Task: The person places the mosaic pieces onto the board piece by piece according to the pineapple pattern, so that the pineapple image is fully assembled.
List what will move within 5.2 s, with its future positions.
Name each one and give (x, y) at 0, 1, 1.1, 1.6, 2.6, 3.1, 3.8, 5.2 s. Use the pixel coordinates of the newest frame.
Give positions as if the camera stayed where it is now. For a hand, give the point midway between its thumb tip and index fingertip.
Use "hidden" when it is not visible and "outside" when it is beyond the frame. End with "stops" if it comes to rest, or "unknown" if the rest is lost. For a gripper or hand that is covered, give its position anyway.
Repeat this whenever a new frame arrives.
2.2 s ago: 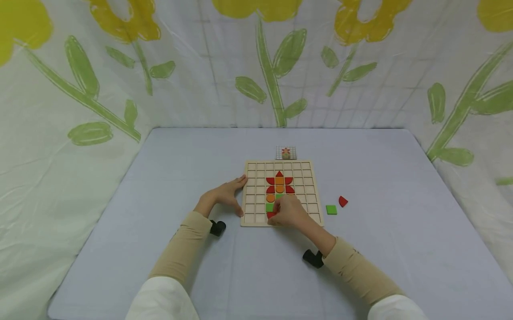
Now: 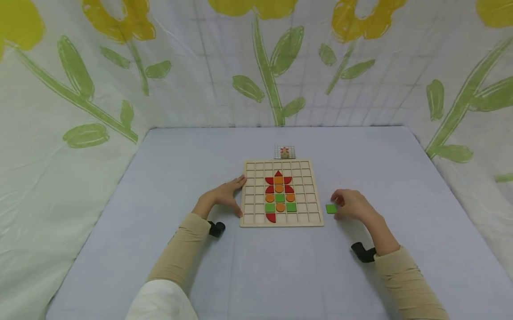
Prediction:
green square mosaic piece: (331, 209) (330, 210) (330, 209) (318, 208) (289, 215) (282, 217) stops
right hand: (329, 210) (327, 211) (327, 211) (316, 210) (286, 219) (278, 221) (277, 220) (336, 204)

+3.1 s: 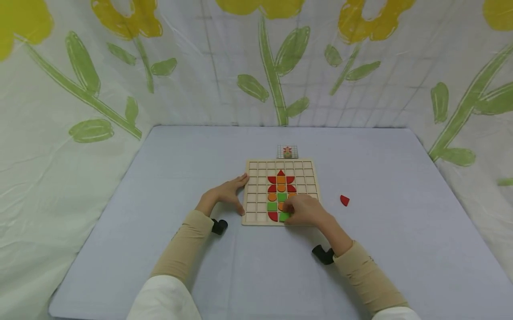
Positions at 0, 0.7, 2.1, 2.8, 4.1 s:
red quarter-circle mosaic piece: (345, 200) (345, 200) (343, 199) (327, 203) (294, 216)
right hand: (280, 220) (280, 219) (338, 204) (324, 207) (289, 216)

